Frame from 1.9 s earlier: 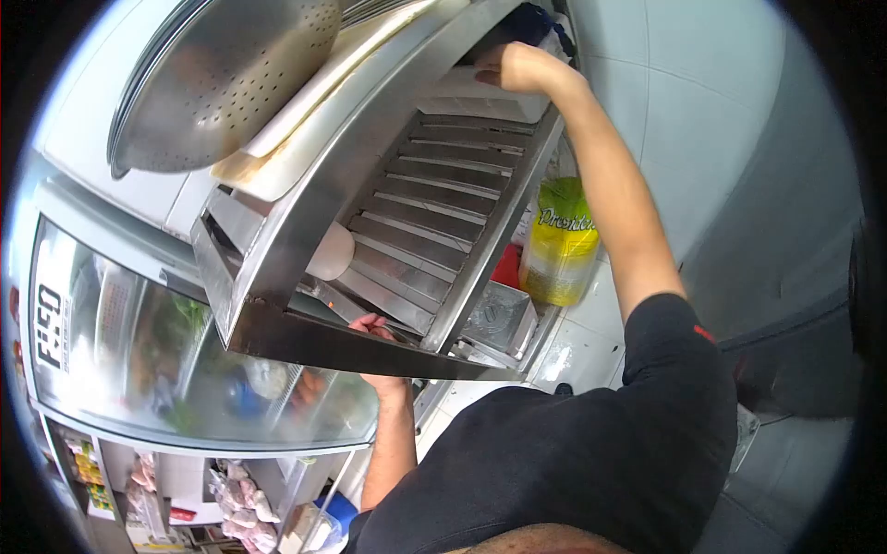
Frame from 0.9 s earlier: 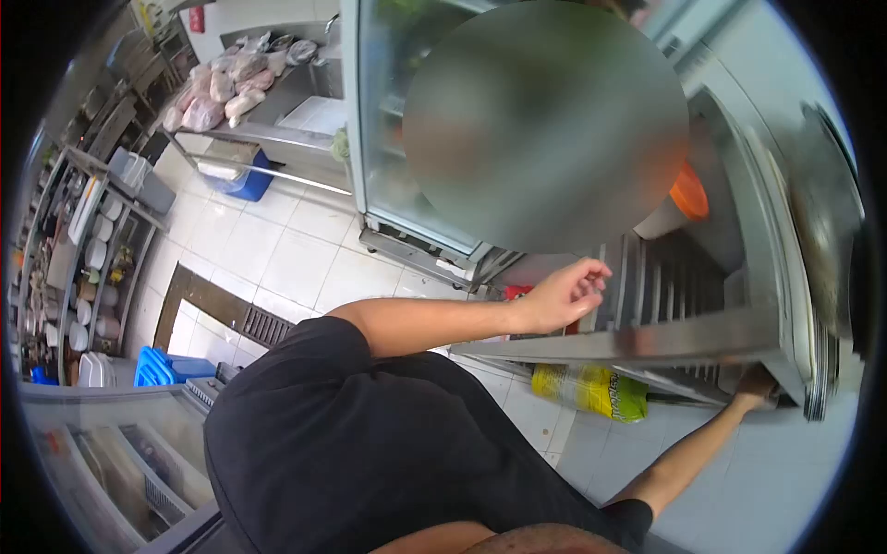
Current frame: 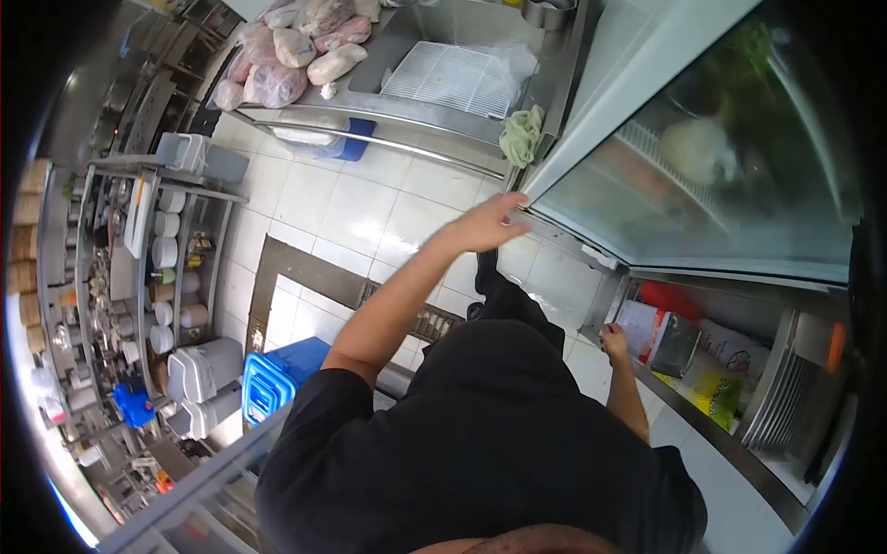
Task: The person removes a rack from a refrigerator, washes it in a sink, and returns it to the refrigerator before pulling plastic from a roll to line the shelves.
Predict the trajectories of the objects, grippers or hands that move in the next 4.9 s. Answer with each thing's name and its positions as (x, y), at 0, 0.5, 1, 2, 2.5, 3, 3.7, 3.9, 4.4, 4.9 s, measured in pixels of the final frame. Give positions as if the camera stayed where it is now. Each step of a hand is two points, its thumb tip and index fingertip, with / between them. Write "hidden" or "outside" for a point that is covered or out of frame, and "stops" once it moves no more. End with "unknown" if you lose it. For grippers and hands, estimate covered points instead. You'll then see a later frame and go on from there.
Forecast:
white wire rack: (446, 79) (446, 79) (446, 79) (452, 83) (440, 38) (426, 39) (425, 49) (411, 66) (436, 70) (418, 24)
blue-grey scrubbing pad: hidden (547, 6) (547, 6) (544, 6) (473, 25) (480, 79) hidden hidden hidden (382, 33)
left hand: (528, 228)/(524, 200) (416, 90)/(414, 92) (440, 52)/(436, 51) (426, 52)/(419, 63) (424, 26)/(431, 25) (412, 26)/(418, 23) (421, 38)/(432, 51) (423, 51)/(436, 64) (424, 59)/(441, 69) (388, 17)/(400, 22)
right hand: (601, 324)/(602, 324) (468, 151)/(469, 148) outside (547, 8)/(553, 8) (463, 20)/(473, 18) (480, 76)/(486, 75) (390, 62)/(398, 62) (421, 67)/(428, 66) (416, 81)/(423, 85) (361, 29)/(378, 19)

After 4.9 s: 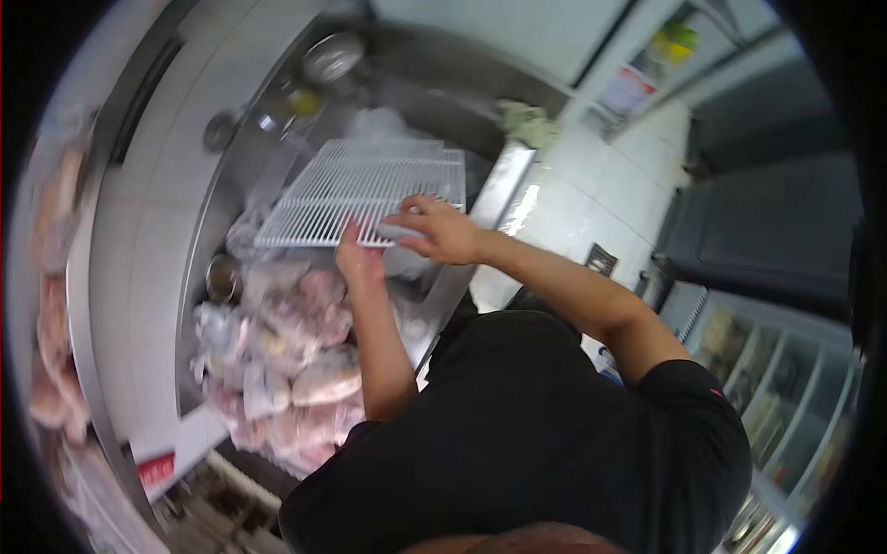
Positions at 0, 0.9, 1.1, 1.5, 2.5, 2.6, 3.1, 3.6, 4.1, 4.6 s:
white wire rack: (369, 191) (371, 199) (377, 191) (380, 215) (354, 216) (351, 218) (354, 226) (327, 224) (360, 197) (369, 203)
blue-grey scrubbing pad: (395, 229) (393, 156) (366, 141) (339, 152) (378, 234) (397, 266) (337, 55) (337, 63) stops
left hand: (350, 225)/(355, 214) (363, 236)/(346, 223) (385, 230)/(373, 216) (379, 250)/(368, 233) (349, 243)/(345, 230) (335, 254)/(334, 242) (300, 278)/(304, 263) (290, 260)/(295, 252) (313, 201)/(324, 202) (310, 213)/(314, 215)
right hand: (406, 245)/(391, 221) (403, 155)/(395, 150) (370, 142)/(369, 133) (340, 155)/(339, 146) (381, 233)/(376, 223) (394, 253)/(382, 243) (344, 50)/(347, 36) (292, 154)/(291, 159) (281, 162)/(279, 174) (323, 190)/(331, 197)

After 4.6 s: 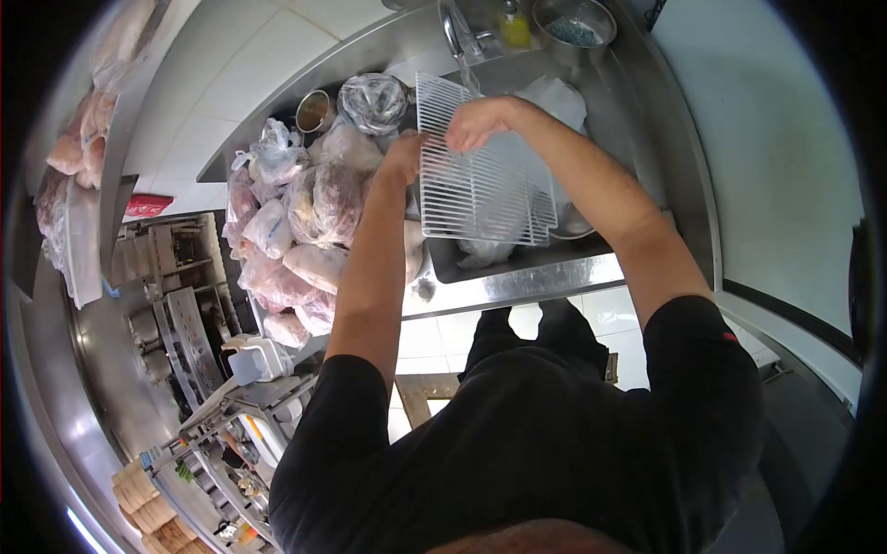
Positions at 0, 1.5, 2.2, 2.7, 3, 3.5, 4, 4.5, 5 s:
white wire rack: (482, 173) (388, 184) (430, 159) (431, 154) (397, 161) (487, 175) (591, 127) (590, 99) (577, 108)
left hand: (427, 134)/(430, 138) (322, 173)/(332, 159) (369, 126)/(382, 125) (371, 112)/(382, 113) (311, 137)/(320, 134) (369, 173)/(378, 178) (485, 141)/(500, 150) (467, 134)/(505, 122) (451, 52)/(472, 61)
right hand: (448, 138)/(452, 147) (445, 58)/(445, 66) (421, 149)/(421, 162) (435, 91)/(433, 105) (479, 128)/(492, 126) (608, 144)/(602, 152) (715, 175)/(701, 186) (670, 223)/(659, 228) (681, 220)/(673, 196)

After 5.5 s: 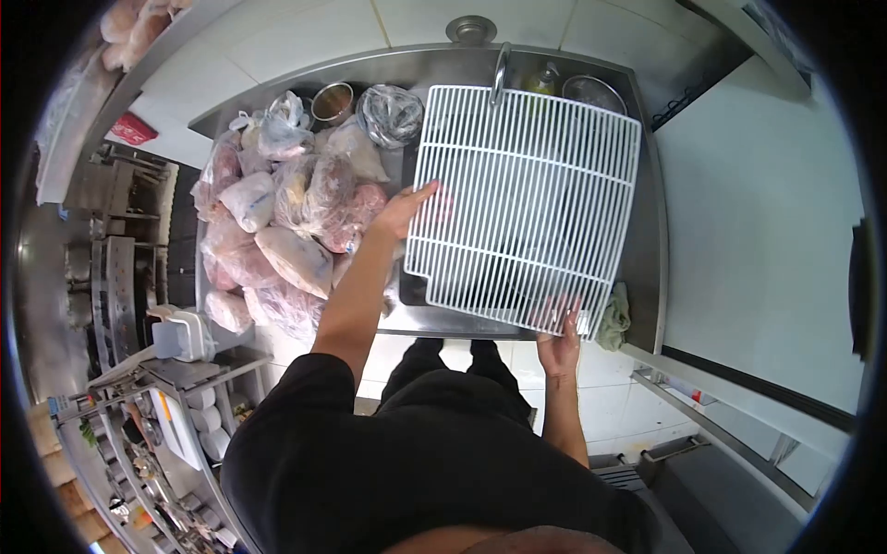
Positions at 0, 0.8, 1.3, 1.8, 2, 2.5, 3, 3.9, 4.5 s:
white wire rack: (524, 208) (405, 185) (452, 168) (403, 182) (399, 193) (382, 228) (422, 263) (450, 257) (574, 393)
left hand: (433, 183)/(442, 189) (358, 178)/(365, 181) (417, 166)/(417, 167) (363, 224)/(365, 216) (366, 234)/(364, 230) (348, 330)/(349, 313) (381, 366)/(385, 356) (398, 368)/(402, 361) (398, 449)/(425, 408)
right hand: (572, 318)/(575, 296) (500, 134)/(494, 140) (505, 132)/(501, 133) (509, 101)/(509, 103) (518, 87)/(512, 88) (498, 198)/(474, 195) (539, 238)/(522, 223) (554, 241)/(540, 225) (662, 445)/(681, 407)

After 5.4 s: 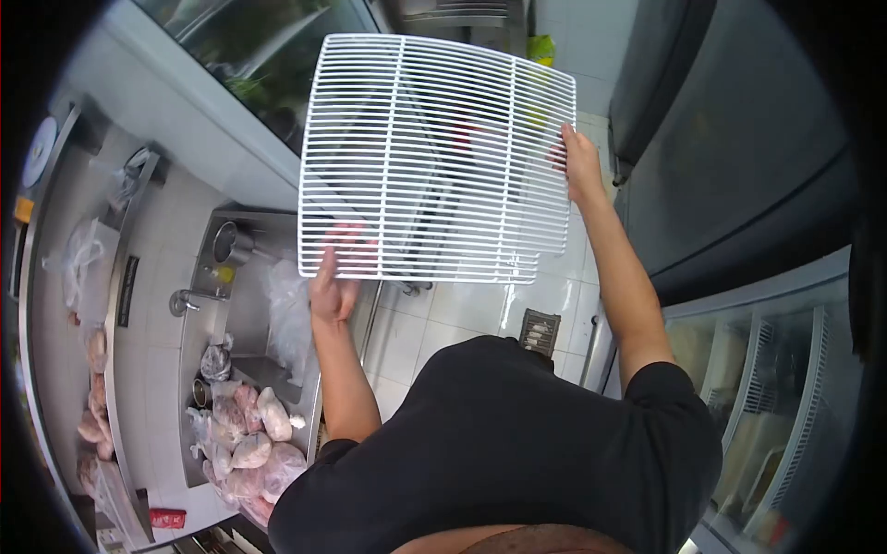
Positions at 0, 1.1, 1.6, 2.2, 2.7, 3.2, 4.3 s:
white wire rack: (437, 159) (454, 230) (482, 222) (510, 213) (605, 216) (637, 210) (653, 230)
grey solid refrigerator door: (735, 173) (709, 162) (657, 139) (603, 122) (539, 64) stops
left hand: (327, 249)/(344, 227) (419, 226)/(425, 222) unknown
right hand: (565, 126)/(548, 136) (806, 114)/(807, 112) unknown

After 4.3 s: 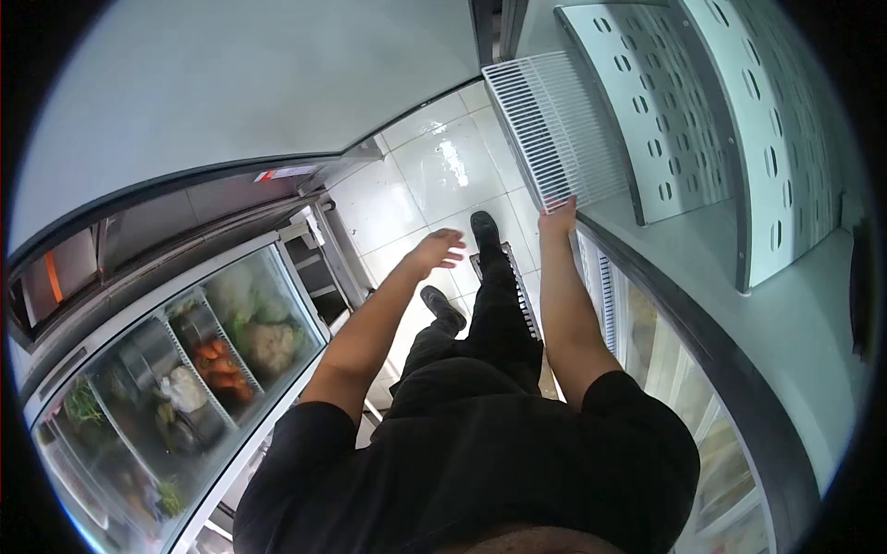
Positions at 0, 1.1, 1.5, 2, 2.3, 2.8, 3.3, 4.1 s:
white wire rack: (557, 127) (567, 107) (567, 107) (567, 107) (567, 107) (567, 107) hidden hidden
left hand: (458, 236)/(462, 237) (405, 312)/(407, 313) (398, 358)/(403, 359) (474, 426)/(483, 424) (454, 436)/(464, 433) (371, 446)/(375, 438) (349, 446)/(354, 440) (430, 464)/(437, 459)
right hand: (574, 197)/(566, 187) (545, 168)/(553, 156) (442, 259)/(453, 252) (418, 332)/(423, 320) (446, 348)/(456, 333) (473, 339)/(474, 332) (351, 350)/(357, 343) (352, 388)/(354, 383)

